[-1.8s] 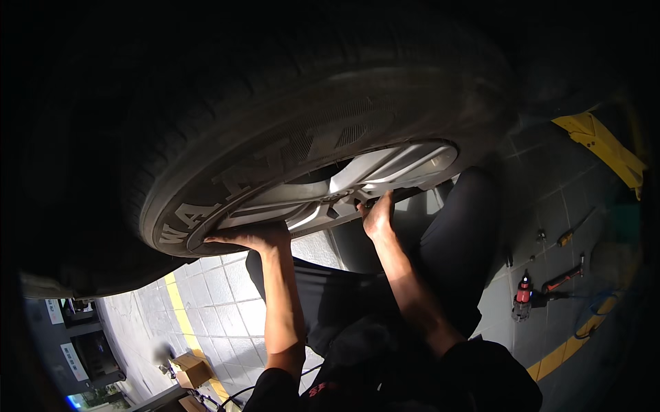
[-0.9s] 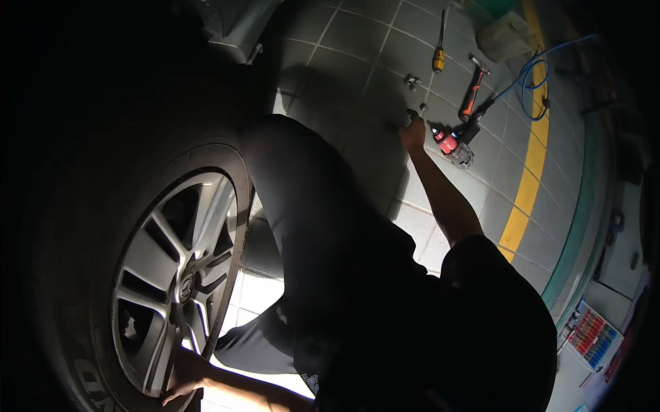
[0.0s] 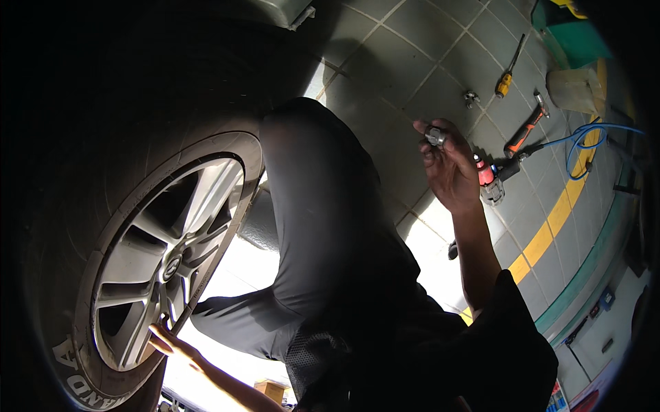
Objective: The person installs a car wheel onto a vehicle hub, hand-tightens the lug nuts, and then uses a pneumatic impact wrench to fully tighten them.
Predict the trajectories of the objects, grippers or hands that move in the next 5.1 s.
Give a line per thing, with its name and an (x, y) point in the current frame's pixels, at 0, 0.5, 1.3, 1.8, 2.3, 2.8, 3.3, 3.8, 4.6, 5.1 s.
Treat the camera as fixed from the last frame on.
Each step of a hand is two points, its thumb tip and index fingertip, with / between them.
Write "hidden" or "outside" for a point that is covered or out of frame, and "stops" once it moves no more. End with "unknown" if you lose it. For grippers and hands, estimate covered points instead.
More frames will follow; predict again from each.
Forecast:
chrome lug nut: (435, 136) (191, 258) (177, 221) (166, 212) (160, 238) (162, 225) (164, 228) (164, 220) (167, 219) (163, 216)
left hand: (149, 323)/(152, 325) (199, 356)/(176, 339) (196, 291)/(198, 278) (176, 254)/(189, 234) (154, 272)/(179, 261) (160, 248)/(170, 249) (154, 241)/(178, 252) (153, 309)/(169, 290) (163, 303)/(154, 294) (159, 301)/(154, 290)
right hand: (451, 142)/(436, 120) (196, 266)/(189, 254) (165, 220)/(172, 222) (161, 216)/(168, 234) (162, 229)/(172, 257) (158, 223)/(168, 250) (164, 244)/(177, 252) (159, 227)/(167, 251) (163, 230)/(167, 250) (158, 230)/(165, 246)

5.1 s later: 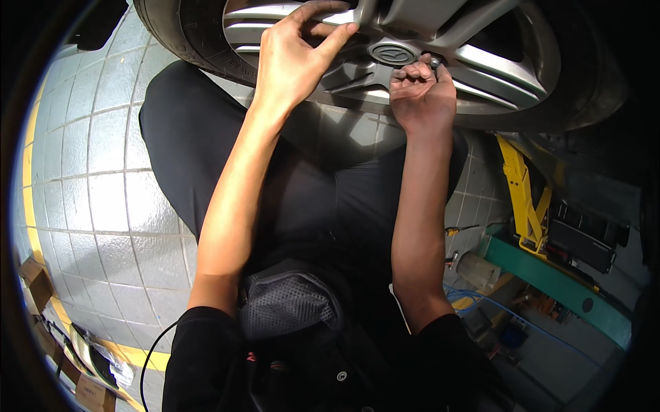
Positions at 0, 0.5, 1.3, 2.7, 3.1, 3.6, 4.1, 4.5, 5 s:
chrome lug nut: (434, 62) (433, 64) (427, 61) (396, 54) (396, 54) hidden hidden hidden hidden
dark deep socket: hidden hidden hidden (399, 223) (456, 141) (422, 78) stops
left hand: (355, 23)/(340, 10) (353, 22)/(339, 11) (347, 30)/(333, 8) (316, 21)/(293, 2) (410, 74)/(406, 96) (417, 59)/(415, 88) (439, 72)/(422, 91) (430, 74)/(414, 91) (418, 61)/(413, 92)
right hand: (443, 64)/(424, 62) (447, 69)/(424, 63) (437, 66)/(417, 61) (395, 219)/(393, 224) (464, 155)/(440, 145) (435, 83)/(417, 93) (442, 92)/(405, 85) (440, 90)/(404, 94) (435, 89)/(405, 95)

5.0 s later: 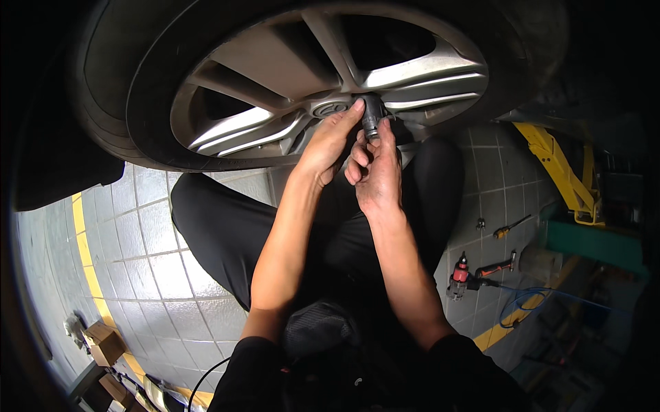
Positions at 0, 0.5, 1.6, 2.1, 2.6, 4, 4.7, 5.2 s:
left hand: (359, 102)/(370, 132) (355, 101)/(368, 122) (267, 107)/(257, 117) (244, 93)/(236, 97) (239, 94)/(236, 97) (244, 95)/(239, 96) (237, 97)/(234, 97) (235, 99)/(232, 100)
right hand: (388, 120)/(361, 140) (380, 116)/(358, 143) (373, 106)/(351, 137) (383, 109)/(353, 135) (380, 105)/(346, 119) (388, 102)/(358, 112) (346, 112)/(350, 122) (349, 122)/(352, 120)

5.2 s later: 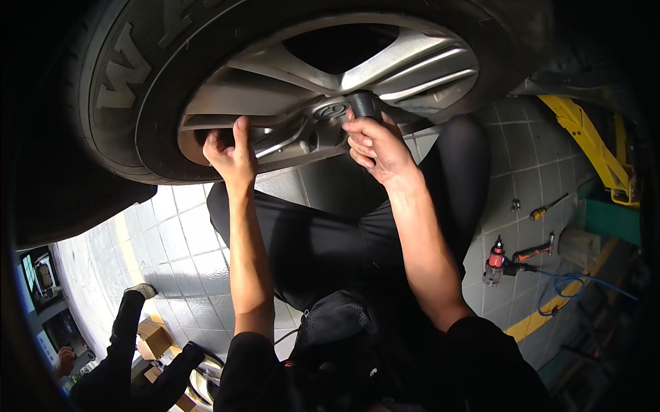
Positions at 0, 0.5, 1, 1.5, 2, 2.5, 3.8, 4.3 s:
dark deep socket: (364, 107) (360, 107) (355, 107) (349, 117) (348, 116) (362, 109) (373, 108) (362, 108)
left hand: (239, 118)/(238, 118) (229, 116)/(234, 132) (224, 127)/(222, 125) (265, 322)/(267, 338) (354, 369)/(347, 371) (422, 204)/(402, 214) (390, 240)/(384, 239) (334, 105)/(345, 115)
right hand: (348, 123)/(351, 119) (343, 122)/(349, 126) (342, 123)/(340, 118) (334, 134)/(331, 128) (333, 135)/(336, 134) (350, 124)/(353, 125) (361, 112)/(363, 112) (346, 116)/(344, 114)

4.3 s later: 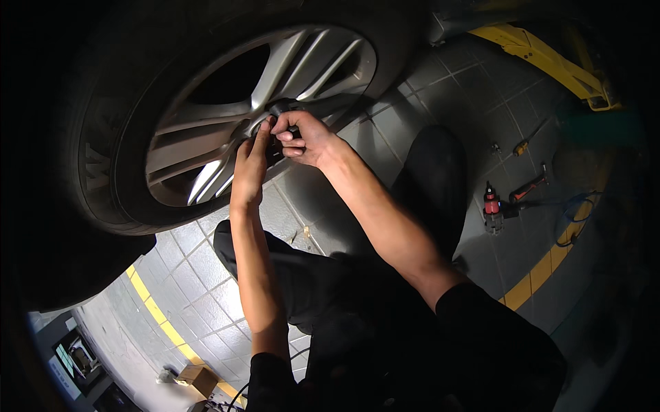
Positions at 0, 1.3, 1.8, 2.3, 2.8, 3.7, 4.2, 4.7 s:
dark deep socket: (287, 115) (290, 146) (246, 233) (255, 236) (379, 183) (272, 190) stops
chrome lug nut: hidden (503, 147) (485, 152) (470, 139) (436, 139) (296, 124) (298, 109) (295, 109)
left hand: (261, 122)/(277, 126) (301, 146)/(296, 159) (242, 225)/(252, 227) (253, 228)/(258, 227) (405, 192)/(377, 166) (283, 179)/(265, 166) (273, 178)/(270, 175) (278, 180)/(274, 175)
right hand: (275, 128)/(273, 126) (484, 135)/(495, 133) (478, 155)/(483, 150) (473, 140)/(472, 135) (448, 146)/(425, 123) (303, 124)/(304, 126) (299, 106)/(301, 111) (306, 101)/(293, 117)

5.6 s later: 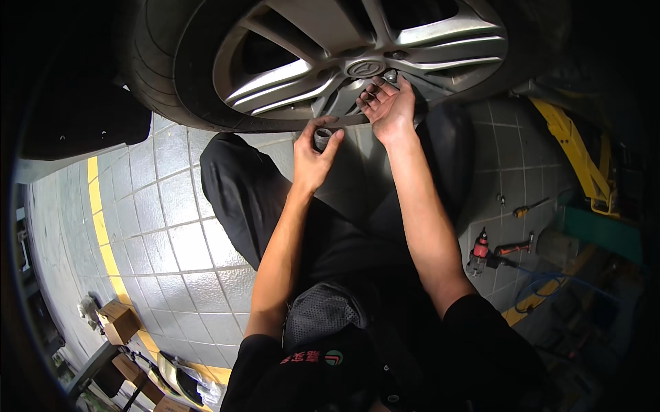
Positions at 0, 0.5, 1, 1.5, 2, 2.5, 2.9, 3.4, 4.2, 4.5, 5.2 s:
dark deep socket: (324, 138) (329, 151) (355, 202) (364, 223) (364, 228) (365, 220) (369, 205) (364, 199) (368, 197) (367, 195) (388, 160)
chrome lug nut: (391, 75) (390, 75) (392, 74) (391, 75) (390, 76) (388, 75) (392, 74) (391, 74) (391, 74) (389, 73) (412, 78)
left hand: (341, 134)/(332, 123) (355, 149)/(342, 120) (394, 220)/(384, 141) (408, 248)/(393, 153) (406, 258)/(403, 152) (408, 240)/(399, 162) (410, 220)/(402, 166) (397, 214)/(383, 200) (400, 207)/(386, 198) (397, 205)/(384, 196) (389, 130)/(387, 121)
right hand: (399, 77)/(379, 83) (398, 78)/(379, 83) (397, 73)/(379, 82) (399, 74)/(381, 81) (399, 76)/(381, 81) (392, 77)/(380, 82) (397, 75)/(382, 80) (397, 77)/(383, 81) (395, 76)/(381, 79) (393, 75)/(381, 79) (410, 141)/(401, 139)

